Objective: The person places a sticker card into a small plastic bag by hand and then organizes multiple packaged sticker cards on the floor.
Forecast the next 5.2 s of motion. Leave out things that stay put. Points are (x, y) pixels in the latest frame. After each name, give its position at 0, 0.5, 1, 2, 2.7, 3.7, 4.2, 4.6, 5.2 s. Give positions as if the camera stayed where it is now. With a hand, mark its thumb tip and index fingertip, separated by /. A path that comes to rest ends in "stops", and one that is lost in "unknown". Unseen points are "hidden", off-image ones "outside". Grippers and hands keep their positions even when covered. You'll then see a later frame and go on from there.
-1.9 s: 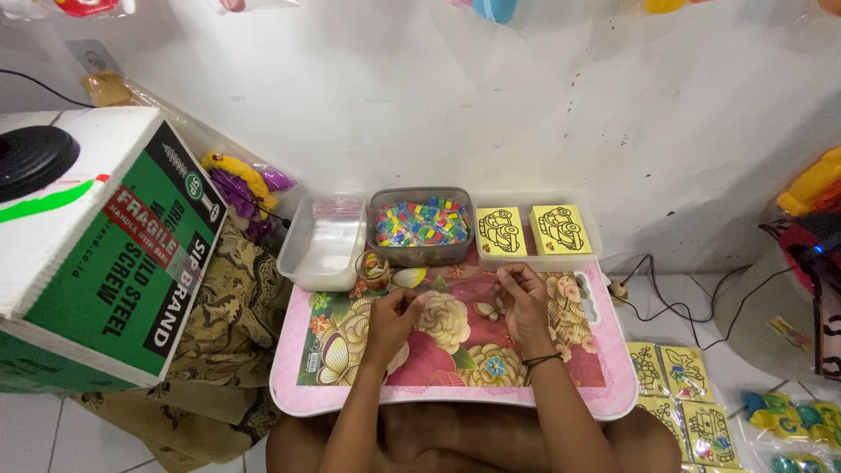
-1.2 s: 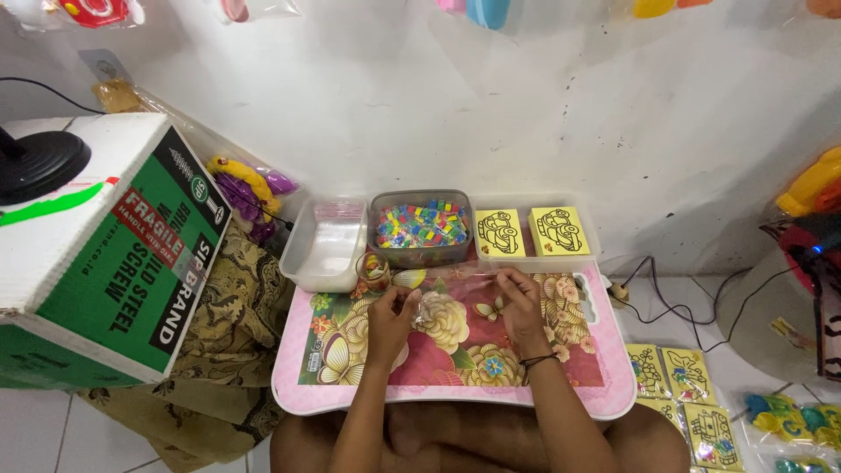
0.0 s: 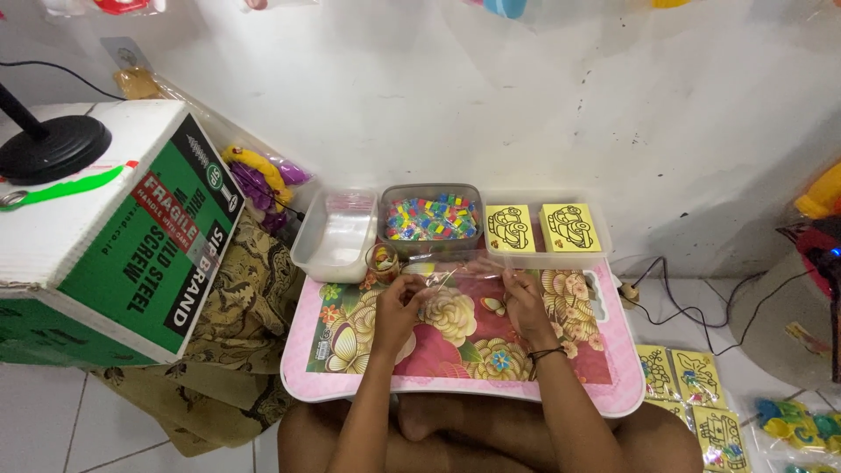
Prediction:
left hand: (430, 291)/(426, 284) (429, 290)/(418, 275) (433, 296)/(429, 279) (427, 297)/(427, 264) (433, 293)/(434, 275) (429, 294)/(435, 275) (428, 287)/(429, 263) stops
right hand: (508, 266)/(504, 287) (493, 254)/(486, 271) (509, 261)/(505, 274) (503, 268)/(489, 251) (496, 261)/(475, 279) (497, 274)/(485, 266) (501, 274)/(496, 288) (491, 272)/(474, 263) (505, 274)/(502, 294)

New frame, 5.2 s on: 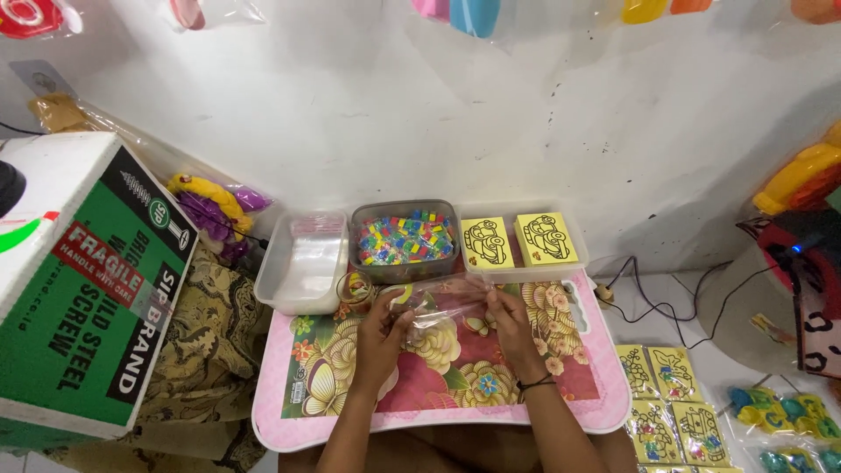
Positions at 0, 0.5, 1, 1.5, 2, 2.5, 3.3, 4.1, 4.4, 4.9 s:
clear plastic bag: (443, 304) (460, 291) (459, 292) (453, 297) (446, 297) (447, 295) (455, 304) (454, 310) (459, 307) (465, 310)
yellow car sticker card: (547, 239) (547, 239) (539, 221) (535, 227) (528, 288) (521, 298) (514, 308) (489, 308) (478, 307) (466, 310)
left hand: (411, 318)/(406, 291) (411, 306)/(404, 282) (411, 307)/(406, 283) (412, 310)/(406, 285) (411, 309)/(406, 284) (411, 309)/(407, 285) (418, 315)/(414, 288) (426, 322)/(414, 286) (423, 317)/(424, 305) (432, 323)/(428, 309)
right hand: (491, 295)/(489, 315) (545, 269)/(545, 259) (514, 229)/(538, 244) (544, 238)/(545, 224) (549, 290)/(540, 275) (533, 303)/(542, 278) (525, 302)/(538, 272) (504, 303)/(512, 287) stops

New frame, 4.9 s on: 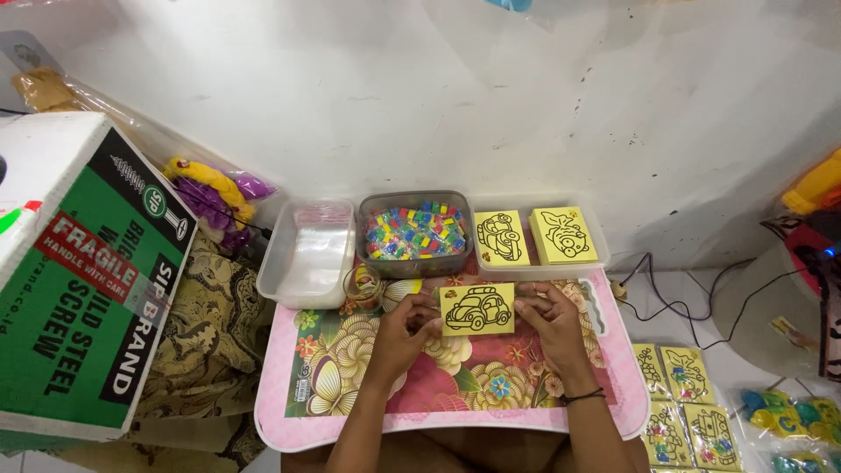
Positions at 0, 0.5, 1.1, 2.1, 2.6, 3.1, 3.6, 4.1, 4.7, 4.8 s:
yellow car sticker card: (477, 309) (472, 310) (465, 311) (460, 312) (457, 312) (455, 312) (451, 307) stops
left hand: (442, 323)/(438, 307) (439, 322)/(433, 305) (442, 320)/(433, 303) (443, 320)/(437, 300) (431, 313)/(435, 299) (426, 311)/(434, 301) stops
right hand: (517, 303)/(522, 285) (506, 315)/(525, 272) (510, 315)/(527, 269) (507, 316)/(521, 269) (513, 310)/(524, 268) (512, 310)/(523, 267) (538, 295)/(542, 268) (510, 315)/(498, 306) (524, 302)/(503, 290) (525, 301)/(502, 289)

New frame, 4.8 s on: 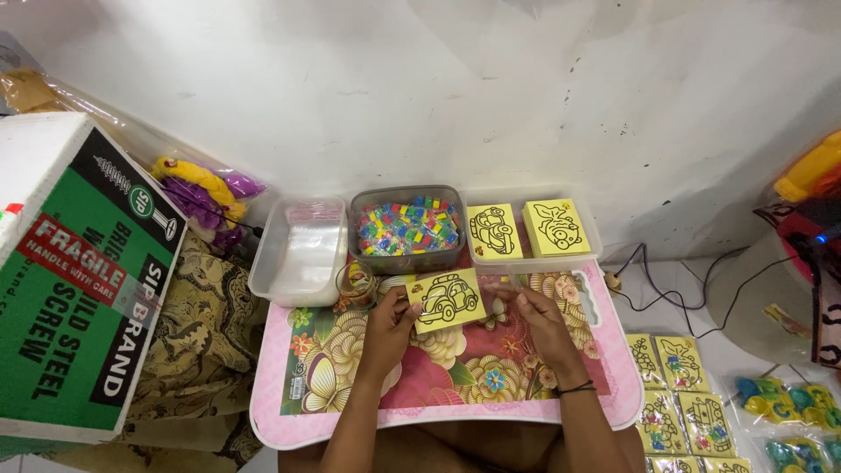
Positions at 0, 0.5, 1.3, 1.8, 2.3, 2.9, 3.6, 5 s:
left hand: (417, 305)/(423, 294) (417, 305)/(424, 295) (418, 306)/(426, 294) (420, 308)/(426, 293) (420, 308)/(424, 291) (419, 306)/(426, 291) (416, 306)/(422, 292) (418, 305)/(418, 277)
right hand: (519, 294)/(496, 283) (527, 299)/(491, 295) (514, 309)/(488, 293) (505, 304)/(484, 300) (513, 291)/(489, 310) (514, 284)/(498, 300) (521, 288)/(500, 296) (532, 284)/(504, 274)

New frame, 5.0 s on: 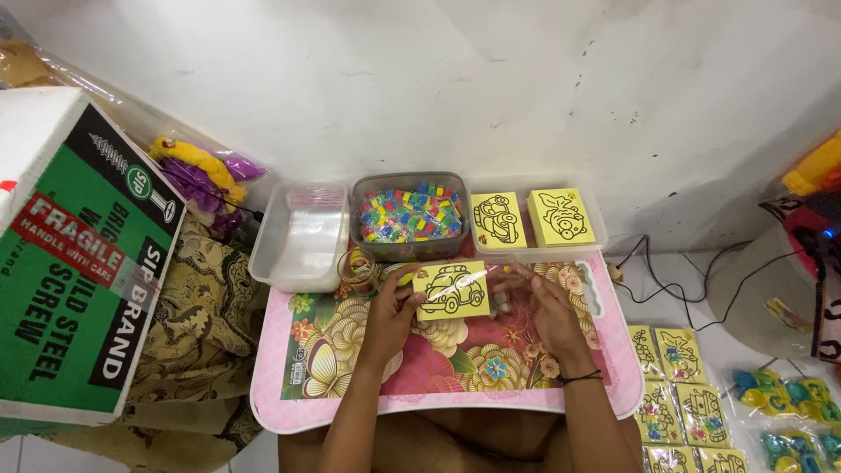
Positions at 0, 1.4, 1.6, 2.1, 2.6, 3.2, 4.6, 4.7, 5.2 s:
clear plastic bag: (472, 289) (457, 290) (451, 288) (443, 289) (443, 288) (452, 287) (464, 285) stops
small packet of colorful beads: hidden hidden hidden hidden hidden (421, 220) (477, 249) (490, 253) (528, 270)
right hand: (536, 275)/(507, 264) (482, 226)/(476, 216) (401, 223)/(396, 233) (384, 233)/(402, 245) (397, 220)/(420, 238) (411, 224)/(419, 229) (485, 255)/(484, 231) (500, 255)/(500, 239) (526, 277)/(526, 258)

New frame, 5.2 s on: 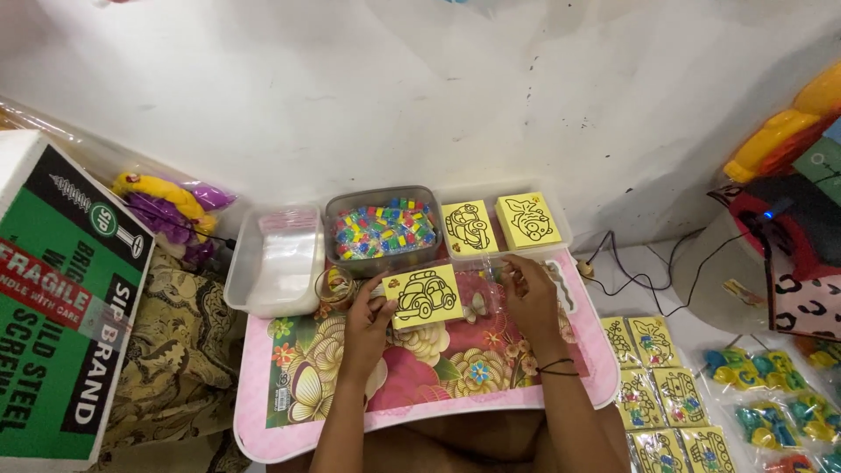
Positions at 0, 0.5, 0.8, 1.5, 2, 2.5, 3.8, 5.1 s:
small packet of colorful beads: (505, 269) (492, 271) (502, 271) (505, 270) (501, 276) (506, 273) (483, 294) (432, 310)
left hand: (394, 298)/(389, 271) (396, 299)/(392, 271) (396, 299)/(392, 269) (398, 299)/(394, 269) (398, 298)/(394, 269) (396, 297)/(393, 270) (397, 300)/(394, 272) (414, 316)/(416, 314)
right hand: (504, 277)/(502, 258) (498, 287)/(503, 256) (519, 275)/(529, 249) (519, 279)/(533, 249) (506, 283)/(521, 253) (510, 277)/(522, 258) (497, 286)/(496, 279) (448, 314)/(454, 298)

